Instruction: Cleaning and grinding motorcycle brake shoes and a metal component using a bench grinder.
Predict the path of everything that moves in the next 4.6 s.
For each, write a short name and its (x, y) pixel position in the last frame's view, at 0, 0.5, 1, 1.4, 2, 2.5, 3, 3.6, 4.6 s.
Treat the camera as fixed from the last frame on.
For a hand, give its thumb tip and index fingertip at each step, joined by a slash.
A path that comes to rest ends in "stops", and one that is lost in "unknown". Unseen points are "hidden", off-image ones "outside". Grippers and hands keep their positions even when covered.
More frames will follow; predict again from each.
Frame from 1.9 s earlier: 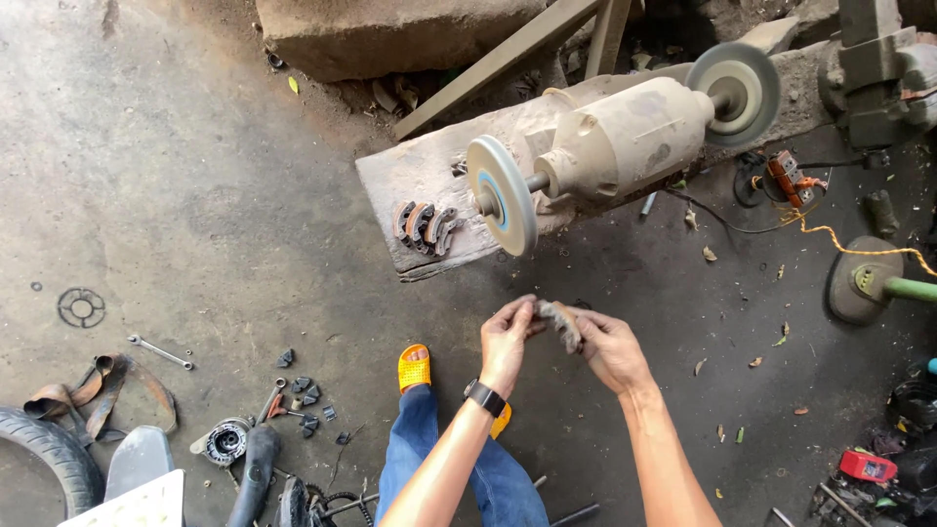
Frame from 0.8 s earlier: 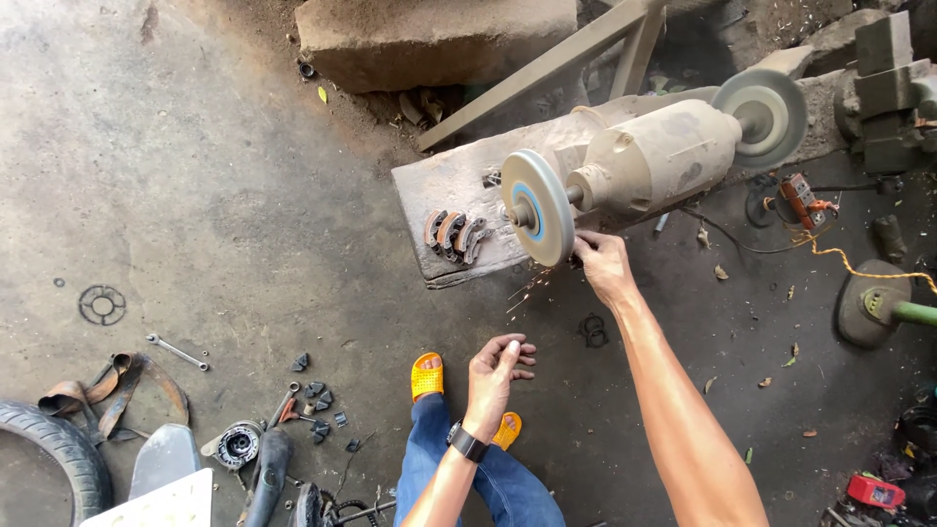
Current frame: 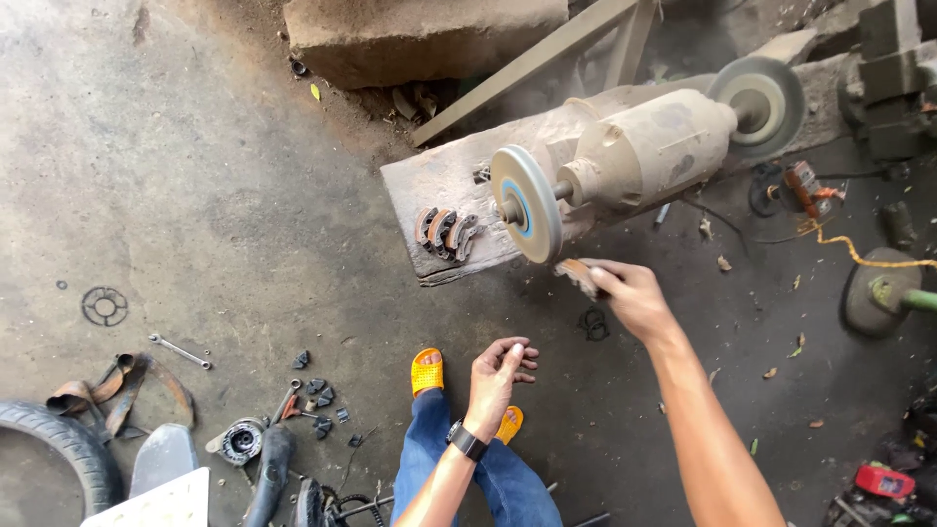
curved brake shoe: (577, 275) (573, 247) (577, 257) (578, 256) (579, 254) (581, 250) (580, 253) (546, 321) (421, 197)
left hand: (518, 347)/(527, 341) (517, 347)/(527, 340) (520, 351)/(531, 344) (519, 349)/(529, 342) (520, 353)/(531, 345) (519, 350)/(530, 344) (511, 354)/(522, 346) (517, 342)/(525, 330) (414, 222)/(411, 207)
right hand: (592, 269)/(580, 261) (564, 233)/(559, 229) (581, 245)/(571, 238) (587, 252)/(578, 244) (583, 246)/(574, 236) (586, 246)/(575, 236) (587, 243)/(575, 233) (557, 322)/(540, 306) (492, 369)/(491, 358)

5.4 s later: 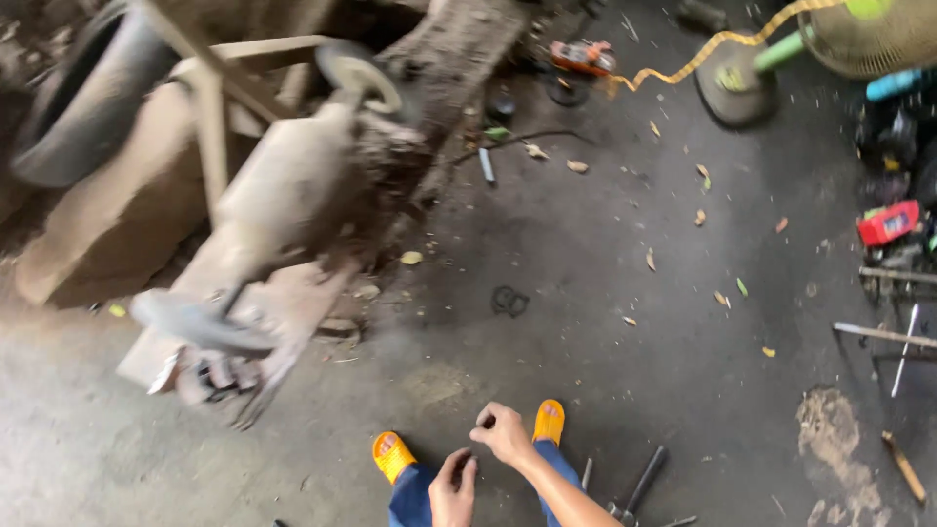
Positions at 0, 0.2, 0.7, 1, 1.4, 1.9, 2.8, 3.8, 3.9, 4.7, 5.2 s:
metal ring with three lugs: (517, 305) (517, 305) (517, 305) (510, 302) (501, 294) (504, 306) (620, 321) (472, 114) (464, 110) (471, 130) (475, 114)
metal ring with three lugs: (504, 299) (504, 299) (504, 299) (504, 299) (504, 299) (511, 305) (584, 331) hidden hidden hidden hidden
left hand: (468, 461)/(464, 451) (502, 444)/(497, 435) (536, 388)/(528, 379) (533, 332)/(524, 314) (536, 337)/(526, 320) (533, 327)/(525, 312) (556, 335)/(551, 331) (483, 150)/(487, 151) (483, 145)/(484, 146) (491, 168)/(492, 166) (489, 148)/(495, 151)
right hand: (473, 434)/(480, 429) (515, 417)/(519, 421) (533, 347)/(532, 347) (513, 297)/(516, 288) (502, 287)/(503, 277) (505, 297)/(506, 290) (629, 321)/(620, 325) (485, 120)/(484, 124) (476, 109)/(476, 106) (485, 126)/(488, 129) (490, 117)/(488, 121)

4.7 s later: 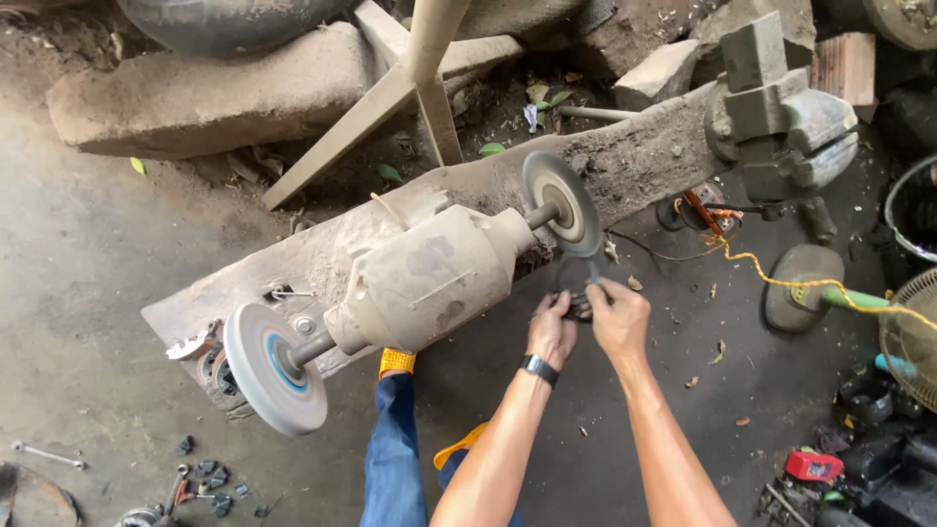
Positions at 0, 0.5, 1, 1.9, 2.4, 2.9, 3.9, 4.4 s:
left hand: (564, 294)/(565, 288) (577, 283)/(579, 285) (577, 279)/(582, 280) (573, 274)/(578, 276) (572, 283)/(578, 285) (569, 283)/(573, 282) (572, 274)/(575, 271) (565, 276)/(575, 279)

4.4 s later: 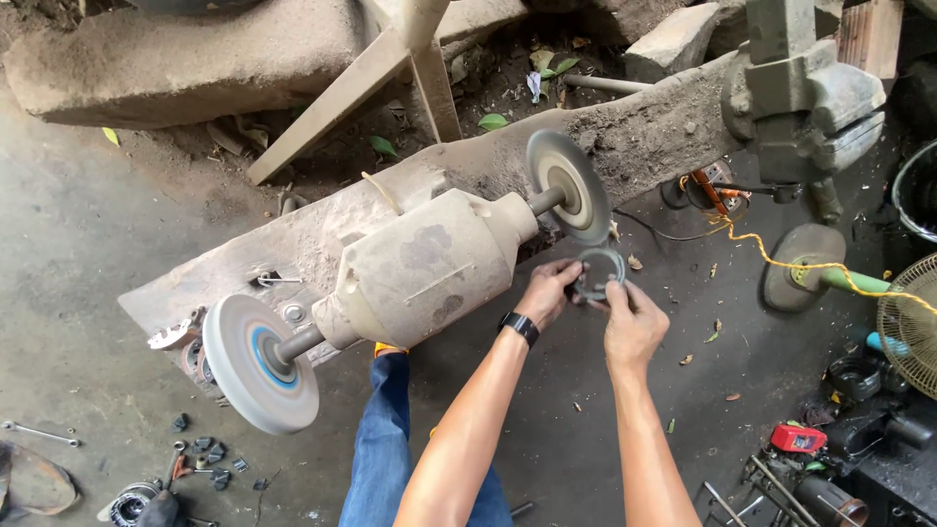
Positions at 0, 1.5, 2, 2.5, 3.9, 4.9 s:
left hand: (576, 265)/(586, 267) (582, 282)/(585, 279) (598, 271)/(600, 266) (595, 272)/(597, 265) (587, 266)/(590, 263) (574, 293)/(576, 294)
right hand: (613, 282)/(609, 274) (618, 284)/(622, 272) (623, 257)/(629, 250) (620, 253)/(625, 245) (619, 267)/(623, 256) (610, 303)/(608, 297)

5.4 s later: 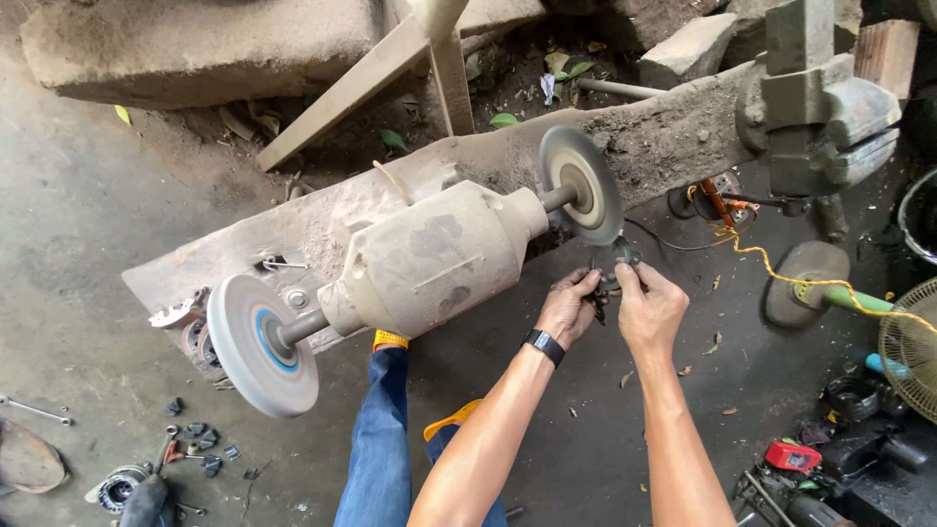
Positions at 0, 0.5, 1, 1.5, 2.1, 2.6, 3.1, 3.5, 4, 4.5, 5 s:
metal ring with three lugs: (611, 265) (617, 261) (582, 290) (618, 259) (613, 262) (585, 295) (616, 260) (615, 259) (591, 302) (610, 260) (588, 287)
metal ring with three lugs: (599, 306) (606, 305) hidden hidden (597, 291) (598, 297) (598, 304) (612, 306) (607, 304) (601, 302) (542, 304)
left hand: (597, 271)/(600, 271) (601, 270)/(606, 270) (562, 294)/(563, 286) (598, 263)/(603, 260) (594, 265)/(598, 259) (564, 292)/(567, 282) (597, 264)/(600, 265) (598, 271)/(602, 268) (570, 299)/(574, 295) (596, 272)/(601, 270) (557, 295)/(559, 295)
right hand: (625, 266)/(627, 264) (627, 261)/(631, 266) (603, 294)/(598, 286) (628, 273)/(629, 260) (624, 271)/(622, 260) (603, 303)/(601, 291) (630, 268)/(633, 255) (629, 260)/(634, 250) (613, 302)/(610, 289) (624, 267)/(628, 268) (609, 306)/(607, 294)

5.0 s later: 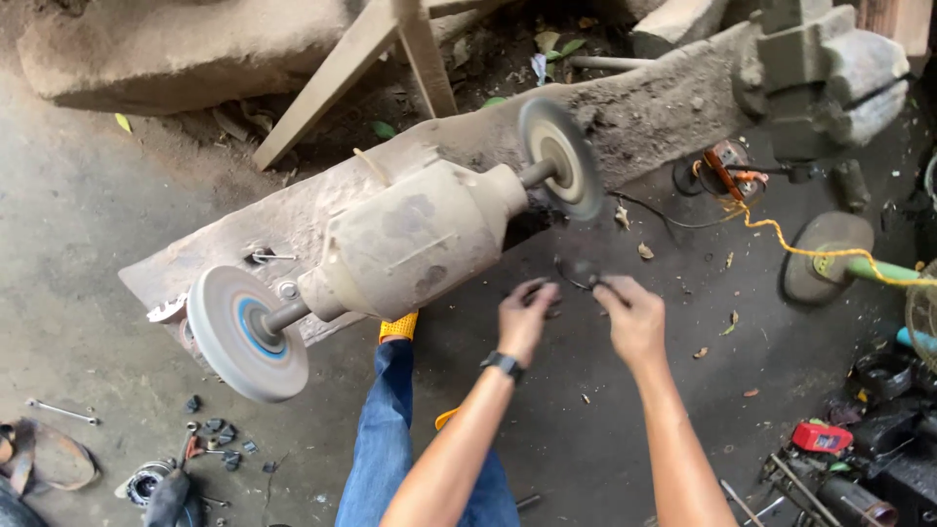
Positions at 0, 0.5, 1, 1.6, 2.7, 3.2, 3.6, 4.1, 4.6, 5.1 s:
metal ring with three lugs: (578, 272) (588, 269) (596, 251) (619, 240) (617, 238) (590, 292) (619, 245) (580, 277) (605, 238) (587, 345)
metal ring with three lugs: (536, 293) (563, 299) (590, 282) hidden hidden hidden hidden hidden hidden hidden
left hand: (550, 283)/(554, 283) (568, 271)/(575, 272) (580, 264)/(582, 260) (596, 255)/(603, 255) (599, 251)/(605, 247) (564, 290)/(566, 283) (594, 252)/(600, 251) (561, 282)/(565, 277) (590, 253)/(594, 255) (572, 374)/(578, 340)
right hand: (600, 291)/(598, 279) (607, 293)/(605, 281) (610, 254)/(612, 246) (625, 263)/(626, 255) (627, 252)/(629, 245) (609, 285)/(603, 278) (633, 255)/(631, 247) (599, 268)/(597, 271) (620, 250)/(622, 245) (598, 354)/(592, 350)

